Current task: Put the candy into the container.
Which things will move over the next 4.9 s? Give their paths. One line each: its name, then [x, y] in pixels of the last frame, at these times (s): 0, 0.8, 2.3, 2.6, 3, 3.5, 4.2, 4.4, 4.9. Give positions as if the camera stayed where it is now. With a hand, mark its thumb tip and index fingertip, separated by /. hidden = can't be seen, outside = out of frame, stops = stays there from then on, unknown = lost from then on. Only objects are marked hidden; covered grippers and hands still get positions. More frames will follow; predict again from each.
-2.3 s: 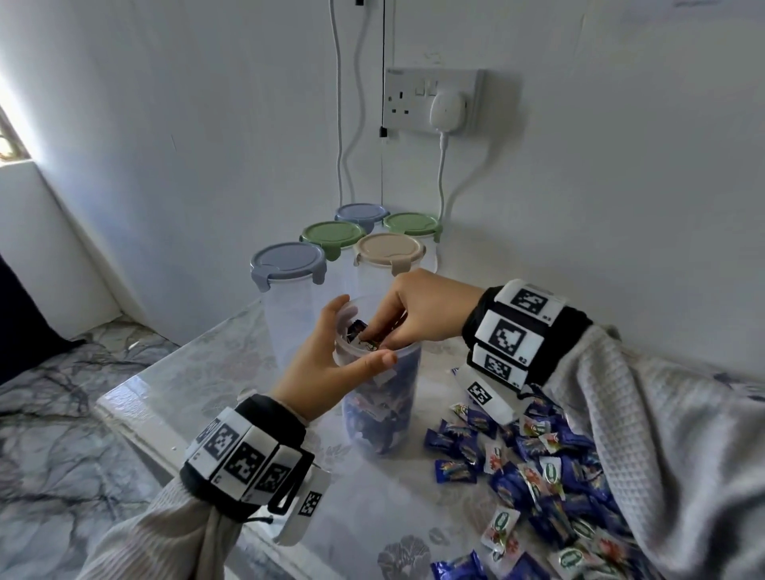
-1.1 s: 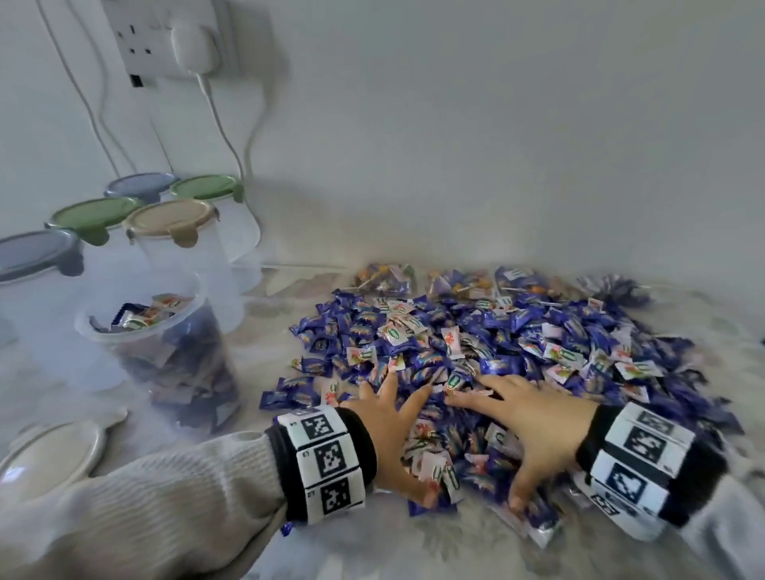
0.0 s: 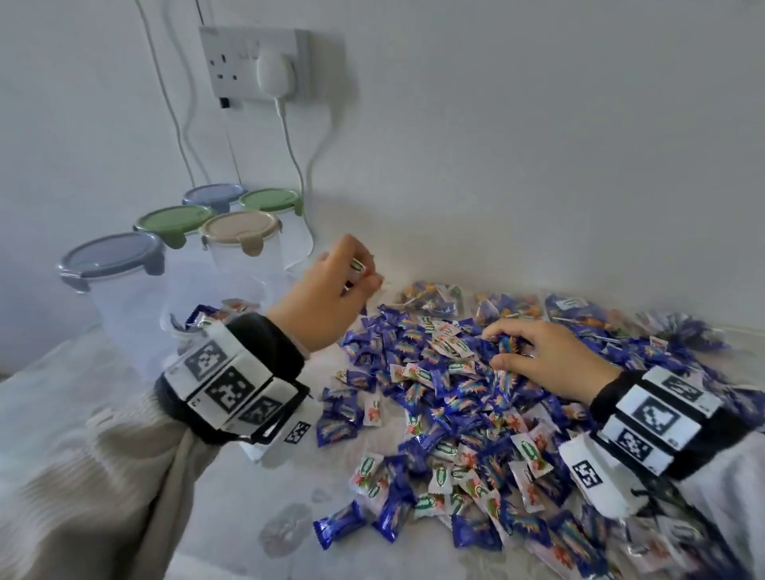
clear plastic container full of candy: [203, 321] [203, 321] [154, 367] [167, 368] [176, 368] [186, 367] [169, 336] [177, 323] [157, 306]
handful of wrapped candies: [356, 269] [216, 295] hidden hidden hidden hidden hidden hidden hidden
handful of wrapped candies: [507, 347] [342, 248] [194, 307] [206, 307] [206, 307] [206, 307] hidden hidden hidden
left hand: [379, 271]/[370, 268] [234, 308]/[225, 277] [200, 343]/[177, 289] [208, 332]/[174, 290] [200, 340]/[173, 290] [186, 342]/[172, 288] [174, 317]/[172, 270] [195, 308]/[175, 264] [207, 333]/[150, 264]
right hand: [486, 360]/[478, 342] [329, 266]/[317, 246] [190, 292]/[171, 277] [230, 289]/[217, 285] [239, 293]/[236, 284] [249, 313]/[236, 273] [215, 313]/[227, 257] [209, 299]/[220, 248] [203, 291]/[227, 246]

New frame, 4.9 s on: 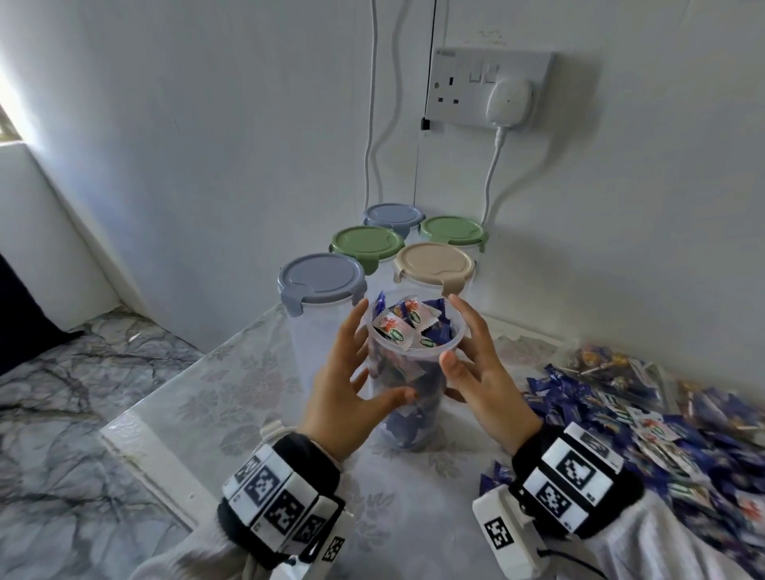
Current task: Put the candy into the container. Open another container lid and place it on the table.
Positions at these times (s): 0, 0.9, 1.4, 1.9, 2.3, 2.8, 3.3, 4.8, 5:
clear plastic container full of candy: [410, 373] [400, 368] [409, 337] stops
clear plastic container: [320, 329] [320, 329] [301, 354] [463, 529] [495, 540] [489, 523] [504, 567] [479, 529] [479, 529]
blue-grey clip lid: [322, 276] [322, 276] [296, 276] [478, 423] [510, 454] [496, 428] [507, 477] [334, 395] [278, 409]
left hand: [416, 390]/[373, 304] [329, 323]/[283, 283] [297, 310]/[266, 278] [471, 505]/[439, 412] [480, 484]/[472, 416] [443, 420]/[462, 404] [516, 511]/[487, 403] [313, 424]/[311, 417] [265, 429]/[259, 401]
right hand: [442, 355]/[447, 294] [424, 338]/[439, 288] [459, 371]/[459, 325] [587, 401]/[489, 347] [564, 436]/[521, 394] [538, 392]/[534, 389] [531, 379]/[522, 374] [531, 440]/[510, 449] [548, 455]/[505, 449]

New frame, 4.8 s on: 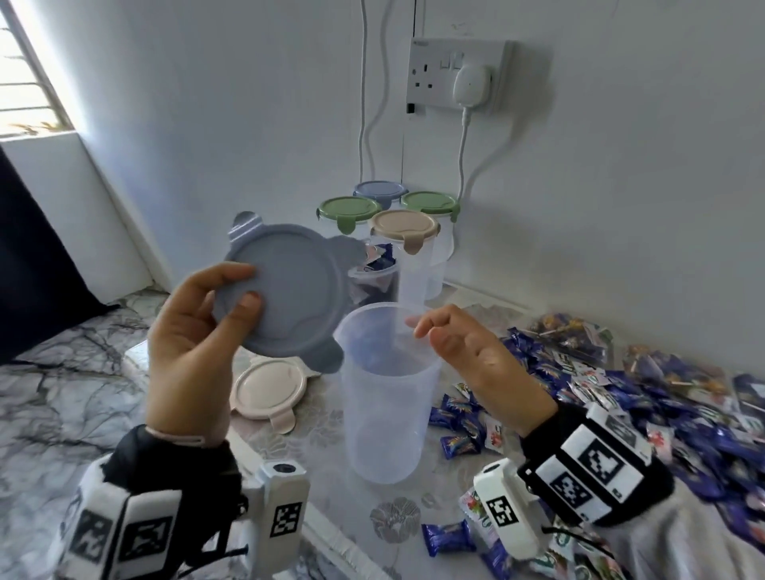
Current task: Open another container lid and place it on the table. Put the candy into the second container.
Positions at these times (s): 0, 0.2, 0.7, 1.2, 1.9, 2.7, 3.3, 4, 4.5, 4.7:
clear plastic container: [388, 395] [388, 395] [388, 395] [388, 395] [385, 388] [399, 361] stops
blue-grey clip lid: [285, 291] [260, 329] [270, 364] [251, 338] stops
beige clip lid: [270, 386] [270, 386] [270, 386] [264, 364] [251, 364] stops
handful of wrapped candies: hidden hidden hidden hidden hidden hidden hidden hidden [595, 404] [590, 364]
handful of wrapped candies: hidden hidden hidden hidden hidden hidden hidden hidden [719, 446] [714, 425]
left hand: [260, 294]/[251, 277] [244, 334]/[240, 311] [289, 415]/[273, 369] [270, 378]/[250, 339] [366, 375]/[358, 327] [403, 330]/[410, 303] [590, 411]/[561, 359] [613, 481]/[599, 411] [616, 413]/[593, 407] [611, 367]/[590, 369]
right hand: [429, 330]/[418, 343] [434, 336]/[414, 342] [433, 339]/[415, 345] [437, 337]/[412, 341] [437, 354]/[421, 305] [502, 342]/[488, 303] [644, 445]/[650, 404] [659, 526]/[642, 453] [684, 454]/[687, 436] [677, 432]/[677, 414]

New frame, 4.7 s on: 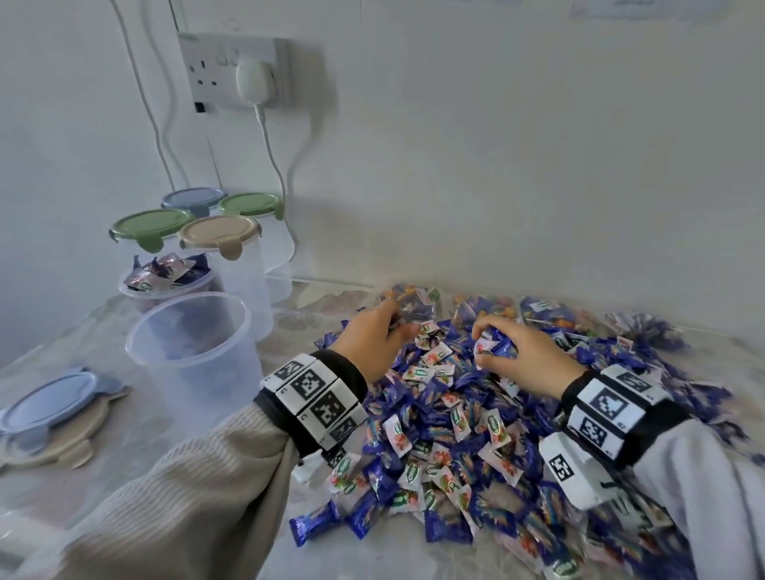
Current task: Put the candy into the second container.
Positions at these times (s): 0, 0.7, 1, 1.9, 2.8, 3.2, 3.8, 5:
clear plastic container: [206, 365] [206, 365] [206, 365] [192, 389] [205, 376] stops
handful of wrapped candies: [402, 323] [207, 278] [205, 435] hidden hidden hidden hidden hidden
handful of wrapped candies: [494, 343] [405, 316] [374, 294] [197, 283] hidden hidden hidden hidden
left hand: [416, 321]/[403, 327] [229, 280]/[220, 287] [225, 304]/[224, 311] [202, 338]/[159, 292] [378, 472]/[358, 392] [407, 548]/[383, 444] [460, 492]/[449, 387] [404, 351]/[395, 359]
right hand: [474, 357]/[471, 343] [384, 330]/[380, 312] [350, 310]/[349, 290] [140, 296]/[155, 293] [406, 411]/[396, 358] outside/[474, 450] [479, 490]/[457, 389] [456, 381]/[466, 378]

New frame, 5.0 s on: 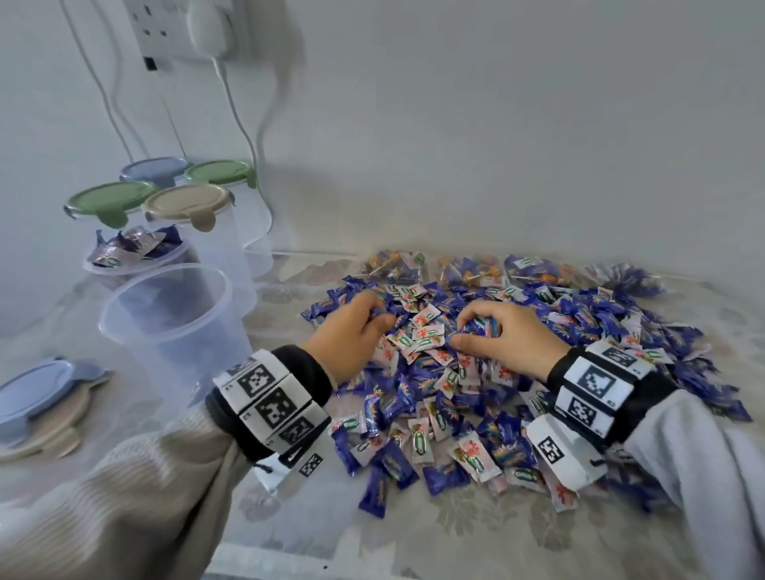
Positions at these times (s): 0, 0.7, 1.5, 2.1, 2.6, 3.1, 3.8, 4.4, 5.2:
clear plastic container: [185, 337] [185, 337] [183, 356] [171, 359] [177, 362] [185, 350] stops
handful of wrapped candies: [380, 317] [177, 250] hidden hidden hidden hidden hidden hidden hidden
handful of wrapped candies: [480, 328] [407, 303] [204, 215] [176, 277] hidden hidden hidden hidden hidden
handful of wrapped candies: hidden hidden hidden hidden hidden hidden hidden [375, 377] [171, 242]
handful of wrapped candies: hidden hidden hidden hidden hidden hidden hidden [443, 354] [389, 325]
left hand: [394, 311]/[385, 320] [188, 221]/[180, 236] [171, 317]/[128, 267] [158, 331]/[118, 267] [160, 331]/[119, 271] [317, 331]/[321, 318] [410, 455]/[405, 380] [365, 393]/[375, 372] [168, 249]/[165, 239]
right hand: [448, 338]/[457, 334] [378, 314]/[390, 306] [154, 224]/[176, 213] [79, 205]/[109, 247] [128, 227]/[123, 260] [373, 337]/[367, 316] [450, 447]/[419, 376] [419, 370]/[420, 364] [363, 344]/[367, 339]

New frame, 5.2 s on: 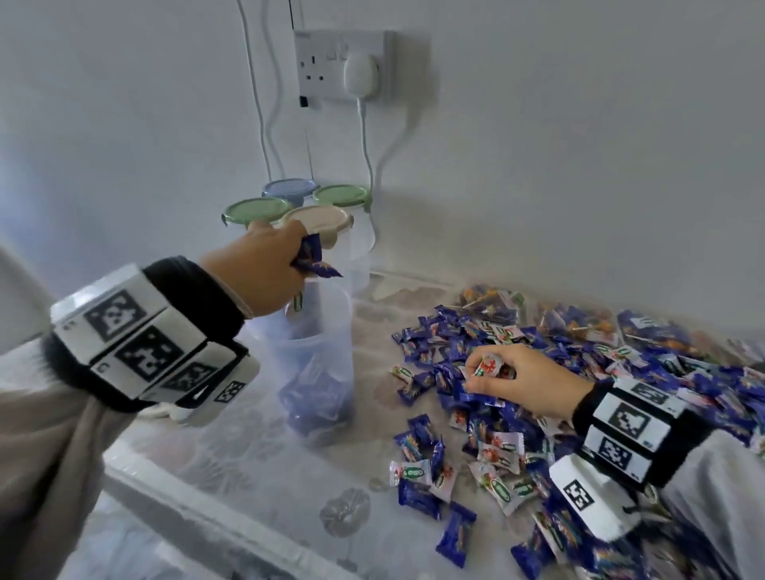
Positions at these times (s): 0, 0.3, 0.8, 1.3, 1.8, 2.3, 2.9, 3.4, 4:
handful of wrapped candies: [311, 259] [303, 320] hidden hidden hidden hidden hidden hidden hidden
handful of wrapped candies: [491, 368] [478, 345] [328, 268] hidden hidden hidden hidden hidden hidden
handful of wrapped candies: hidden hidden hidden hidden hidden hidden hidden [491, 437] [387, 234]
handful of wrapped candies: hidden hidden hidden hidden hidden hidden hidden [585, 407] [532, 369]
left hand: [309, 266]/[306, 256] [317, 300]/[322, 307] [318, 345]/[275, 267] [313, 341]/[270, 274] [416, 408]/[422, 363] [497, 573]/[473, 438] [533, 529]/[503, 433] [497, 440]/[488, 419] [384, 238]/[382, 238]
right hand: [461, 382]/[465, 378] [446, 360]/[450, 356] [293, 281]/[297, 261] [267, 259]/[292, 282] [460, 366]/[452, 349] outside/[541, 459] [568, 503]/[533, 441] [557, 418]/[552, 390] [505, 378]/[507, 346]

